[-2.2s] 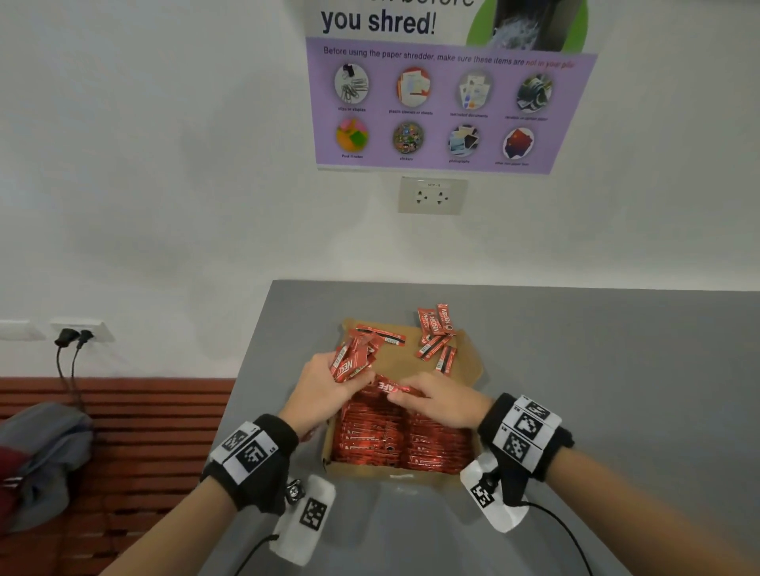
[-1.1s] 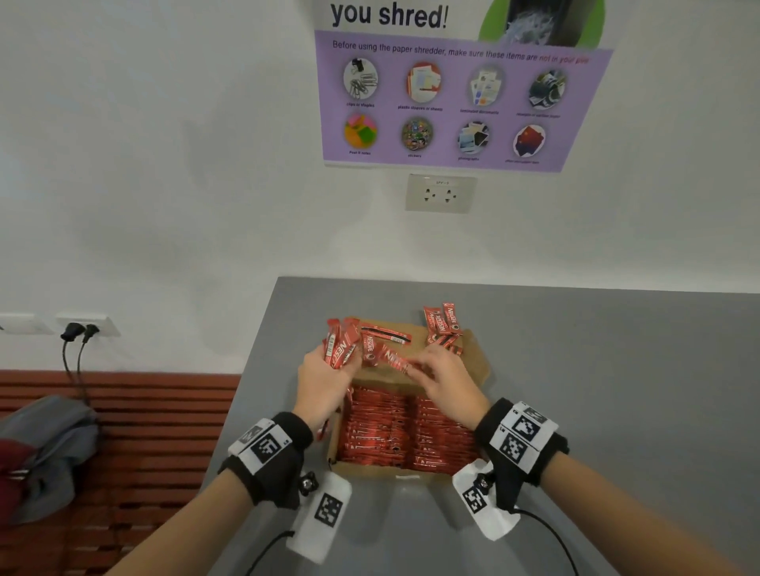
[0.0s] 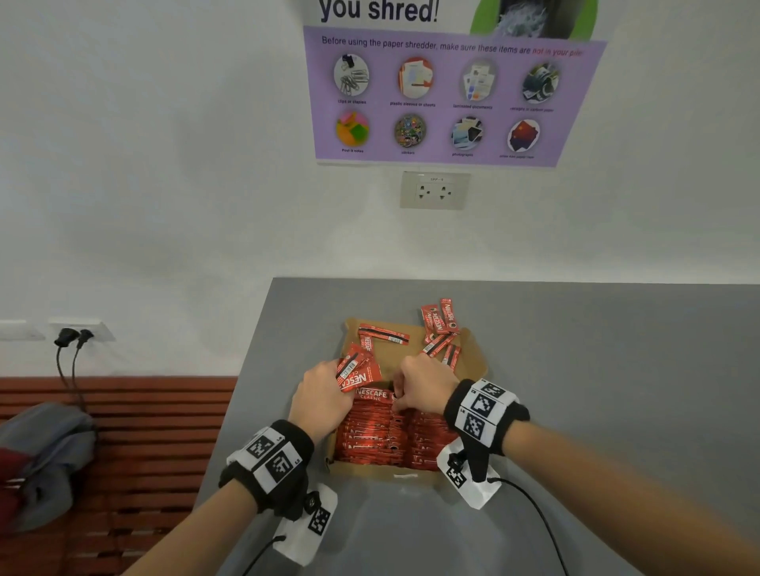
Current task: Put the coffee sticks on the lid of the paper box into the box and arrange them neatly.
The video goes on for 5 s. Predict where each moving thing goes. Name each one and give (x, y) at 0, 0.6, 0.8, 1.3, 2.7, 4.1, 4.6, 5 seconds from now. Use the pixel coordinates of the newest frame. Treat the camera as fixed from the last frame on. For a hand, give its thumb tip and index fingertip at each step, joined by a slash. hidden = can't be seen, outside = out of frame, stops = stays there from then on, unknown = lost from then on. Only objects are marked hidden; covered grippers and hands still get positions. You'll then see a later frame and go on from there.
bunch of red coffee sticks: (356, 369) (369, 377) (370, 379) (383, 364) (336, 373) (369, 373) (331, 354) (362, 364)
red Nescafe coffee stick: hidden hidden (378, 393) (399, 348) (376, 413) stops
left hand: (365, 380)/(357, 380) (385, 390)/(380, 390) (385, 395)/(381, 392) (403, 388)/(395, 385) (353, 388)/(344, 384) (390, 396)/(385, 378) (359, 361)/(358, 359) (395, 386)/(392, 376)
right hand: (388, 405)/(398, 397) (378, 366)/(375, 370) (379, 387)/(383, 380) (399, 360)/(385, 336) (402, 402)/(412, 415) (378, 360)/(376, 354) (416, 344)/(409, 325) (391, 365)/(387, 344)

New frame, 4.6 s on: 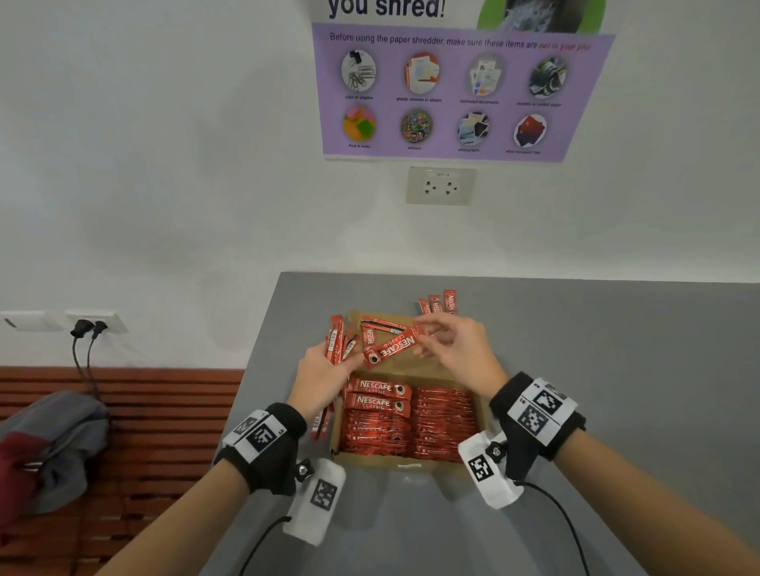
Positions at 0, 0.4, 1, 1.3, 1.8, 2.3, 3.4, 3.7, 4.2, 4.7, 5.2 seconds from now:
bunch of red coffee sticks: (336, 344) (366, 355) (353, 356) (363, 375) (365, 377) (369, 360) (369, 337) (345, 337) (341, 376) (356, 393) (357, 399)
red Nescafe coffee stick: (392, 346) (386, 338) (379, 414) stops
red Nescafe coffee stick: hidden hidden hidden hidden hidden hidden (388, 336) (374, 350) (384, 417) (380, 429) (377, 431)
left hand: (363, 352)/(362, 350) (398, 376)/(395, 367) (371, 377)/(362, 371) (380, 399)/(368, 382) (380, 399)/(368, 380) (385, 385)/(384, 381) (396, 351)/(391, 352) (382, 343)/(375, 347) (364, 399)/(358, 388) (373, 422)/(367, 396) (371, 421)/(364, 395)
right hand: (419, 336)/(412, 317) (394, 356)/(391, 336) (396, 408)/(393, 405) (394, 407)/(395, 408) (390, 415)/(395, 405) (389, 353)/(383, 344) (390, 347)/(396, 314) (382, 376)/(382, 365) (407, 416)/(399, 409) (396, 424)/(398, 423) (393, 420)/(393, 422)

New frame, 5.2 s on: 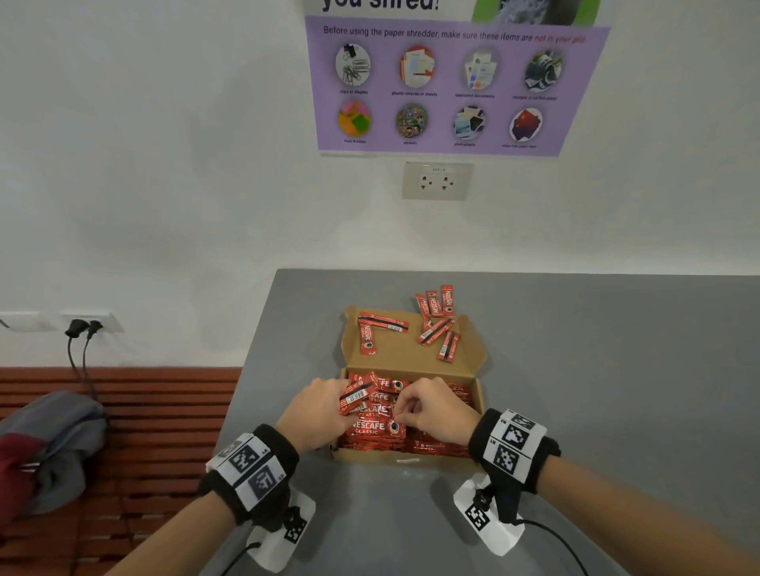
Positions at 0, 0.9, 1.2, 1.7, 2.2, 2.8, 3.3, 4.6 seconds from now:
bunch of red coffee sticks: (355, 395) (344, 369) (352, 364) (361, 374) (353, 356) (333, 358) (327, 354) (334, 357)
red Nescafe coffee stick: hidden (391, 376) (393, 384) (401, 392) (382, 363) (371, 439) stops
left hand: (369, 417)/(362, 391) (379, 385)/(374, 385) (387, 375)/(380, 385) (386, 406)/(391, 389) (385, 365)/(380, 372) (358, 371)/(357, 369) (353, 358)/(347, 381) (363, 377)/(354, 378)
right hand: (392, 416)/(392, 417) (403, 377)/(399, 363) (397, 367)/(401, 373) (402, 360)/(406, 345) (383, 376)/(376, 369) (377, 435)/(377, 428) (370, 394)/(369, 389) (408, 350)/(402, 340)

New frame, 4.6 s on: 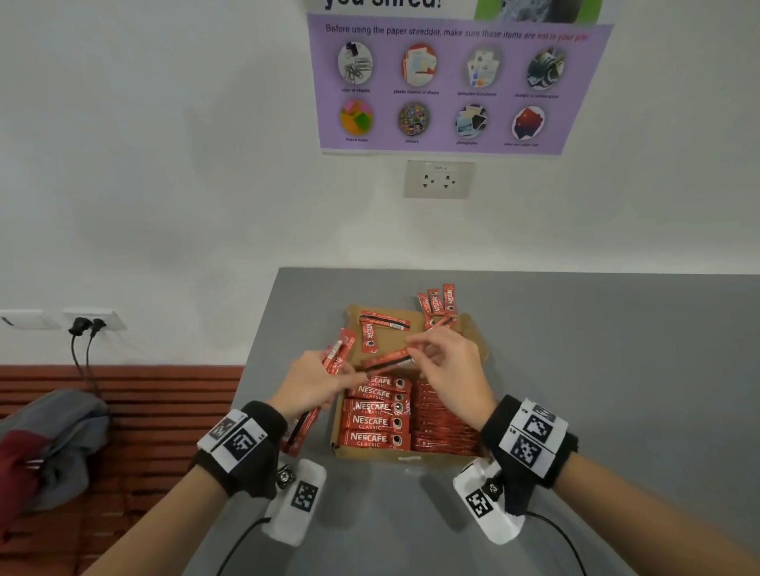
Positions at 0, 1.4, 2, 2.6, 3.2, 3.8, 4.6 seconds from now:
bunch of red coffee sticks: (336, 355) (368, 400) (375, 366) (336, 354) (339, 362) (358, 348) (382, 369)
red Nescafe coffee stick: (387, 360) (377, 440) (374, 432) (374, 432) (374, 432) (374, 432) hidden
red Nescafe coffee stick: hidden hidden hidden (414, 372) (439, 386) stops
left hand: (365, 375)/(356, 376) (377, 432)/(380, 410) (389, 387)/(389, 381) (353, 366)/(340, 357) (351, 377)/(342, 376) (364, 361)/(360, 362) (412, 390)/(407, 380)
right hand: (410, 348)/(404, 338) (392, 435)/(392, 431) (386, 355)/(377, 338) (432, 363)/(431, 355) (454, 377)/(454, 377) (426, 373)/(429, 361) (419, 371)/(407, 370)

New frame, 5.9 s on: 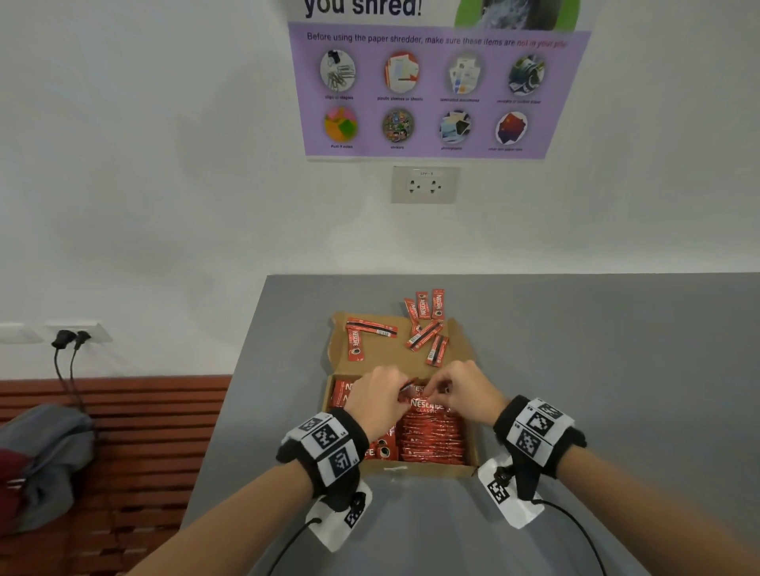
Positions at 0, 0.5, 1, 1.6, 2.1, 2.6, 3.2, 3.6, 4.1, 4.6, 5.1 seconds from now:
bunch of red coffee sticks: (407, 390) (411, 388) (414, 386) (367, 330) (391, 357) (397, 362) (392, 371) (398, 380) (401, 383) (399, 383) (397, 377)
red Nescafe coffee stick: hidden hidden hidden (402, 361) (430, 365) (428, 364) (430, 397) (430, 409) stops
left hand: (411, 396)/(412, 394) (421, 402)/(416, 397) (418, 397)/(417, 388) (374, 325)/(391, 337) (419, 372)/(417, 368) (426, 378)/(422, 368) (409, 388)/(408, 385) (407, 394)/(407, 401) (408, 394)/(404, 402) (404, 396)/(401, 407) (401, 380)/(397, 395)
right hand: (423, 401)/(421, 398) (444, 417)/(447, 399) (448, 412)/(452, 400) (401, 384)/(408, 365) (448, 371)/(435, 335) (420, 370)/(417, 363) (448, 399)/(444, 391) (451, 401)/(447, 400) (448, 407)/(447, 407) (445, 423)/(444, 406) (450, 396)/(447, 392)

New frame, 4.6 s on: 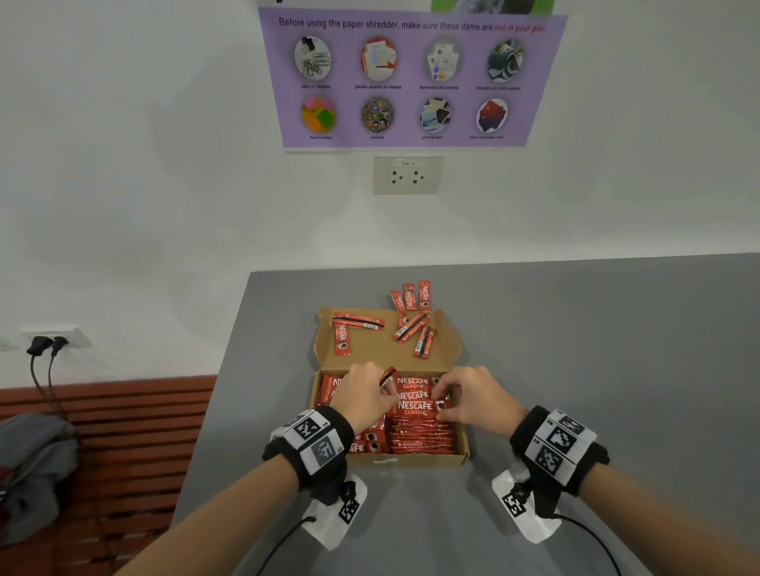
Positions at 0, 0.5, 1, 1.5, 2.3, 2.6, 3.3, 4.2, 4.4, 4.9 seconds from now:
bunch of red coffee sticks: (387, 376) (385, 371) (385, 357) hidden hidden hidden hidden hidden hidden hidden
red Nescafe coffee stick: hidden hidden hidden (411, 372) (419, 365) (419, 400) (423, 413) (422, 424) stops
red Nescafe coffee stick: (342, 340) (342, 340) (342, 340) (342, 340) (342, 340) (342, 340) (342, 340) (342, 340) (349, 338) (365, 334)
small cluster of red coffee sticks: (417, 333) (417, 333) (417, 333) (417, 333) (417, 333) (417, 333) (417, 333) (417, 333) (411, 325) (398, 312)
left hand: (392, 388)/(390, 400) (389, 373)/(385, 388) (392, 357)/(393, 370) (398, 356)/(401, 352) (412, 371)/(411, 362) (413, 392)/(416, 389) (419, 404)/(419, 402) (345, 335)/(357, 317) (341, 356)/(358, 317) (351, 339)/(354, 327)
right hand: (433, 414)/(432, 397) (438, 386)/(435, 383) (433, 378)/(431, 377) (416, 390)/(420, 375) (430, 352)/(436, 315) (429, 391)/(431, 386) (434, 406)/(435, 404) (428, 330)/(417, 314) (430, 338)/(400, 314) (404, 325)/(407, 322)

